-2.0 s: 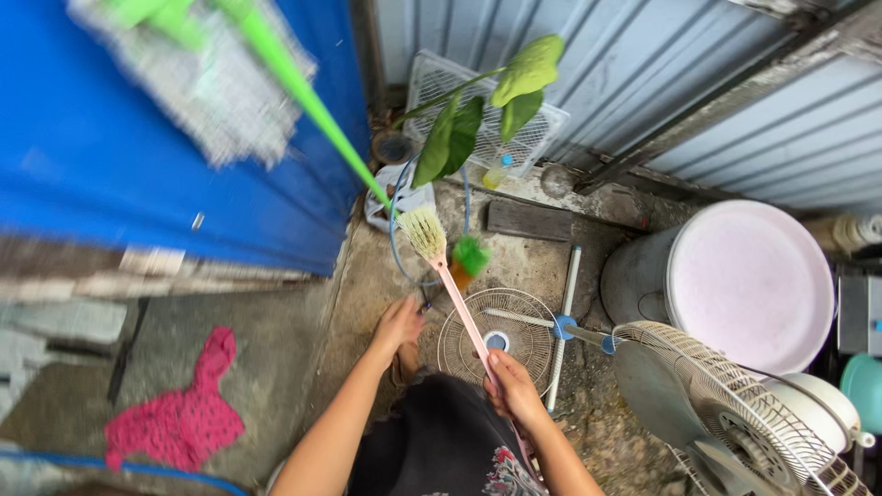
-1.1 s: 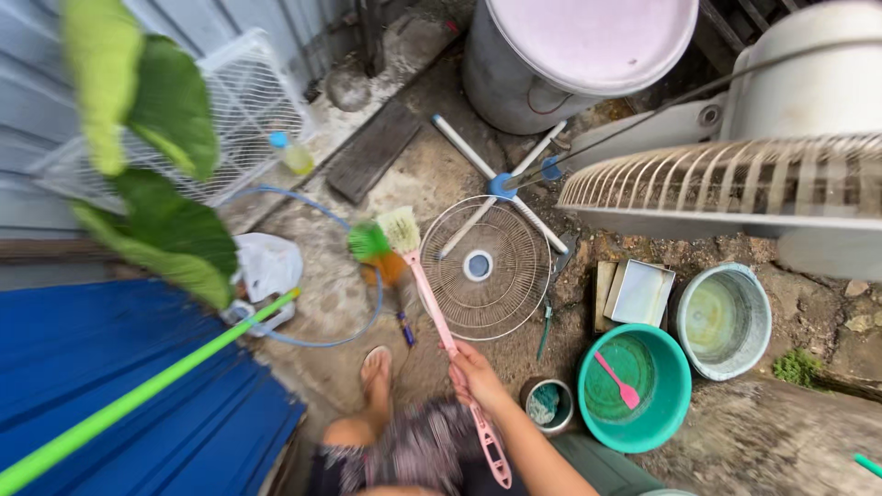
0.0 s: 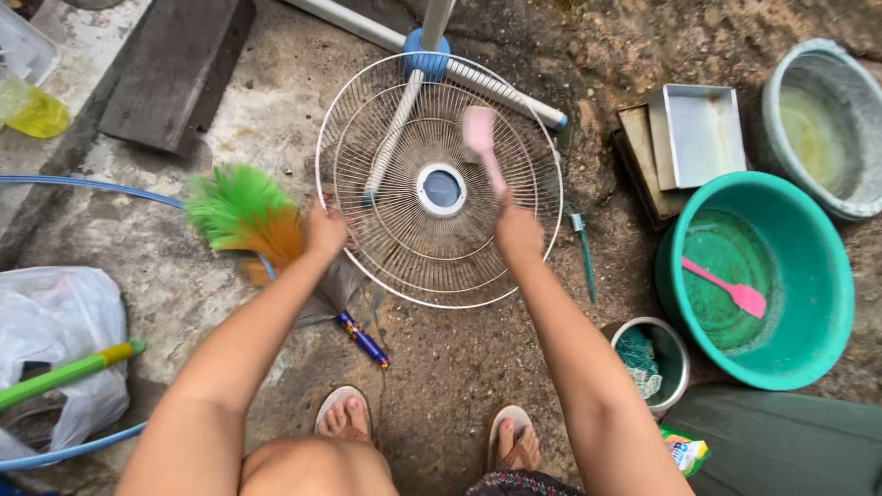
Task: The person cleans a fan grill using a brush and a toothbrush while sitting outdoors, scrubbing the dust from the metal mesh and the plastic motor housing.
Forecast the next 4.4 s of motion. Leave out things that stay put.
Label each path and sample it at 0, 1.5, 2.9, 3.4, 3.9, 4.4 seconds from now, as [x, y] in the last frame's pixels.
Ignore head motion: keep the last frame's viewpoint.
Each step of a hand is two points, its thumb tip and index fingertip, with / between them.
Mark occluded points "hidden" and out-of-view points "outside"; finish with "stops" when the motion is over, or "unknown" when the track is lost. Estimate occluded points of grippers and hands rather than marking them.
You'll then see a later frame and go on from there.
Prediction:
pink long-handled scrub brush: [503, 200] [553, 229] [696, 196] [626, 197] [568, 188] [547, 248]
round white wire fan grill: [440, 183] [440, 183] [255, 82] [245, 98] [233, 78] [277, 87]
green, orange and grey feather duster: [287, 248] [56, 273] [108, 237] stops
left hand: [340, 205]/[336, 191] [125, 227]/[78, 225] [81, 184]/[95, 152] [79, 169]/[71, 152] [81, 163]/[61, 141] [175, 184]/[156, 165]
right hand: [504, 203]/[504, 217] [560, 221]/[536, 227] [640, 248]/[669, 220] [575, 225]/[597, 195] [577, 205]/[591, 170] [542, 259]/[544, 224]

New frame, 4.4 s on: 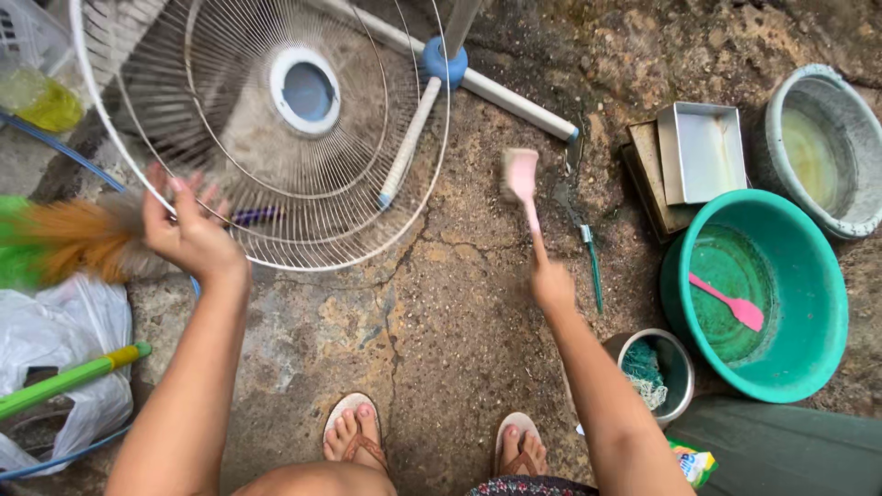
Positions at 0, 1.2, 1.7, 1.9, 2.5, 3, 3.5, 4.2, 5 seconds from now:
pink long-handled scrub brush: [540, 251] [512, 316] [482, 333] [522, 257] [510, 285] [504, 301] [531, 333] [559, 306] [618, 323]
round white wire fan grill: [287, 96] [354, 134] [372, 139] [383, 140] [417, 164] [461, 168] [449, 171] [509, 167] [497, 183]
left hand: [176, 184]/[156, 165] [255, 215]/[230, 180] [274, 219]/[251, 181] [278, 230]/[258, 194] [333, 252]/[322, 214] [365, 260]/[362, 220] [348, 244]/[341, 198] [387, 244]/[399, 202] [385, 250]/[401, 203]
right hand: [535, 261]/[538, 228] [502, 304]/[497, 279] [480, 310]/[470, 273] [505, 258]/[509, 234] [498, 266]/[503, 241] [495, 278]/[502, 254] [514, 314]/[505, 279] [543, 293]/[526, 266] [584, 312]/[564, 287]

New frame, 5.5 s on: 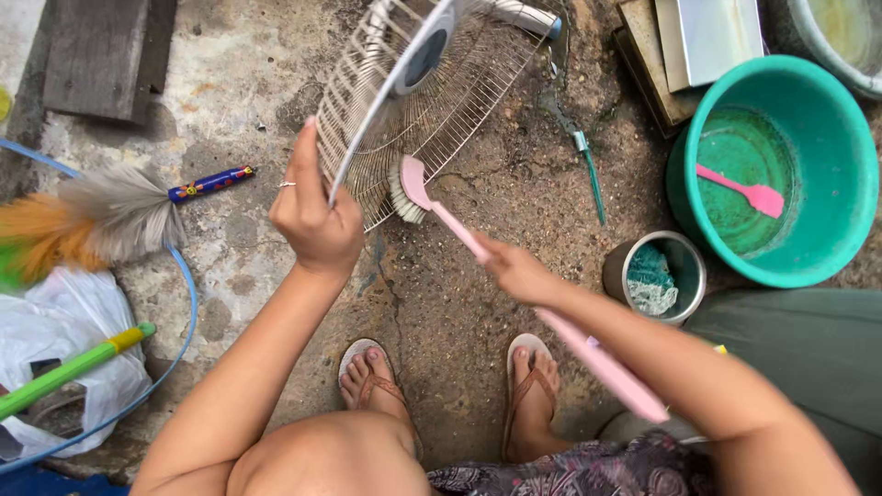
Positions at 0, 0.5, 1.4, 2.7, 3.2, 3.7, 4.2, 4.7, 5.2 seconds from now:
pink long-handled scrub brush: [513, 276] [456, 288] [435, 302] [445, 303] [460, 312] [488, 284] [546, 243] [552, 228] [486, 133]
round white wire fan grill: [413, 76] [331, 74] [323, 72] [339, 64] [340, 61] [318, 58] [375, 102] [399, 100] [332, 35]
left hand: [325, 177]/[306, 118] [232, 183]/[201, 143] [214, 179]/[191, 151] [220, 174]/[192, 140] [226, 172]/[198, 135] [213, 165]/[184, 134] [248, 145]/[248, 131] [345, 202]/[337, 185] [191, 117]/[164, 64]
right hand: [488, 266]/[475, 234] [444, 286]/[434, 253] [424, 285]/[422, 245] [426, 293]/[426, 250] [436, 286]/[433, 248] [457, 278]/[442, 246] [556, 239]/[523, 242] [556, 218]/[527, 218] [479, 124]/[480, 102]

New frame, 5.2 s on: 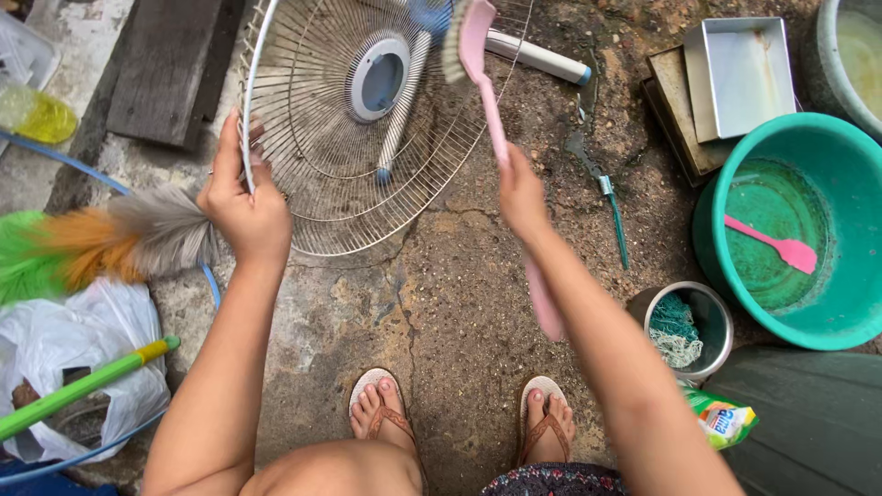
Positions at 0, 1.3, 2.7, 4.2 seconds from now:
pink long-handled scrub brush: [510, 172] [483, 266] [479, 290] [528, 326]
round white wire fan grill: [375, 85] [359, 88] [354, 101] [383, 122]
left hand: [249, 152]/[233, 109] [230, 177]/[216, 126] [240, 194]/[223, 143] [268, 220]/[248, 172]
right hand: [503, 164]/[505, 144] [464, 257]/[470, 258] [468, 285]/[466, 268] [501, 316]/[496, 299]

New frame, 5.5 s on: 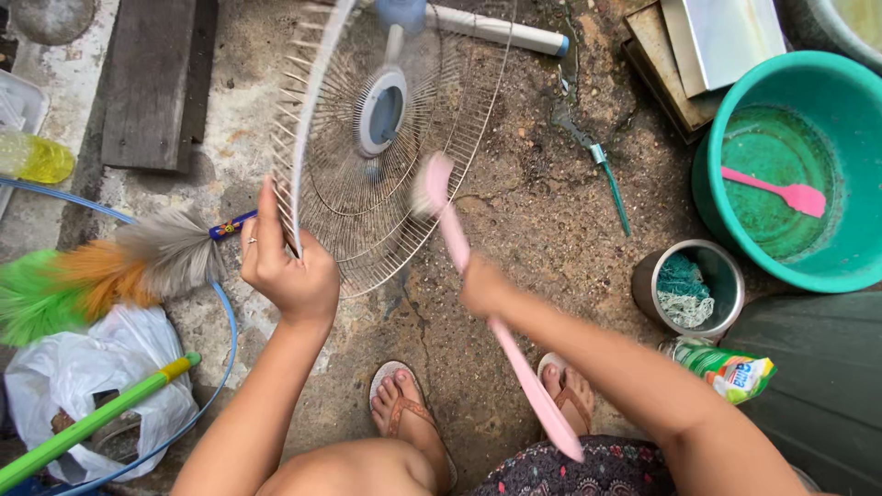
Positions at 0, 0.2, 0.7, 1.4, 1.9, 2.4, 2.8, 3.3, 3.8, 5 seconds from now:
pink long-handled scrub brush: [485, 300] [525, 325] [543, 257] [565, 235] [533, 227] [481, 221] [513, 225] [534, 213] [542, 217] [486, 326]
round white wire fan grill: [379, 116] [343, 113] [387, 167] [360, 137] [362, 116] [392, 112] [396, 117] [391, 121] [384, 126] [394, 117]
left hand: [293, 231]/[263, 179] [244, 201]/[214, 163] [268, 191]/[265, 175] [249, 185]/[189, 172] [262, 205]/[221, 169] [284, 221]/[267, 165] [284, 214]/[269, 156] [284, 219]/[264, 162] [292, 227]/[266, 173] [309, 215]/[282, 166]
right hand: [470, 282]/[474, 265] [491, 328]/[480, 315] [561, 294]/[559, 282] [563, 217]/[549, 235] [526, 224]/[524, 236] [470, 220]/[476, 216] [503, 222]/[508, 211] [517, 216]/[523, 200] [533, 212]/[544, 193] [477, 327]/[476, 307]

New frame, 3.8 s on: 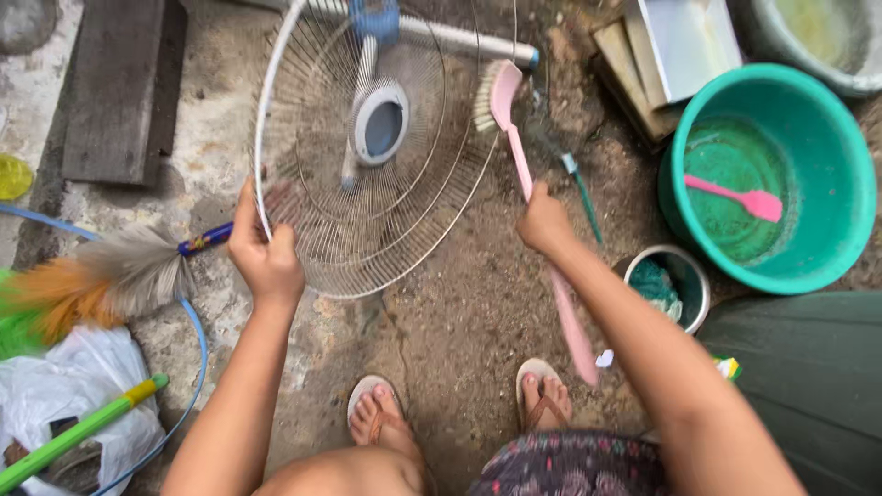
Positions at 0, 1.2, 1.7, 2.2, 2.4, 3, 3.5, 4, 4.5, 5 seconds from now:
pink long-handled scrub brush: [536, 218] [478, 327] [488, 327] [490, 319] [561, 326] [486, 367] [499, 314] [535, 242] [522, 270] [556, 221]
round white wire fan grill: [379, 124] [389, 115] [408, 111] [402, 126] [398, 127] [418, 126] [405, 128] [423, 123] [341, 139] [382, 141]
left hand: [282, 227]/[256, 171] [300, 214]/[272, 164] [324, 217]/[299, 159] [328, 234]/[295, 181] [312, 228]/[281, 180] [334, 227]/[305, 173] [318, 216]/[286, 164] [335, 214]/[311, 158] [210, 177]/[215, 162] [373, 258]/[302, 251]
right hand: [527, 213]/[538, 194] [469, 327]/[468, 308] [483, 322]/[484, 303] [481, 320]/[484, 301] [522, 316]/[514, 304] [480, 362]/[477, 341] [483, 285]/[485, 272] [511, 226]/[523, 211] [521, 291]/[511, 274] [547, 197]/[531, 216]

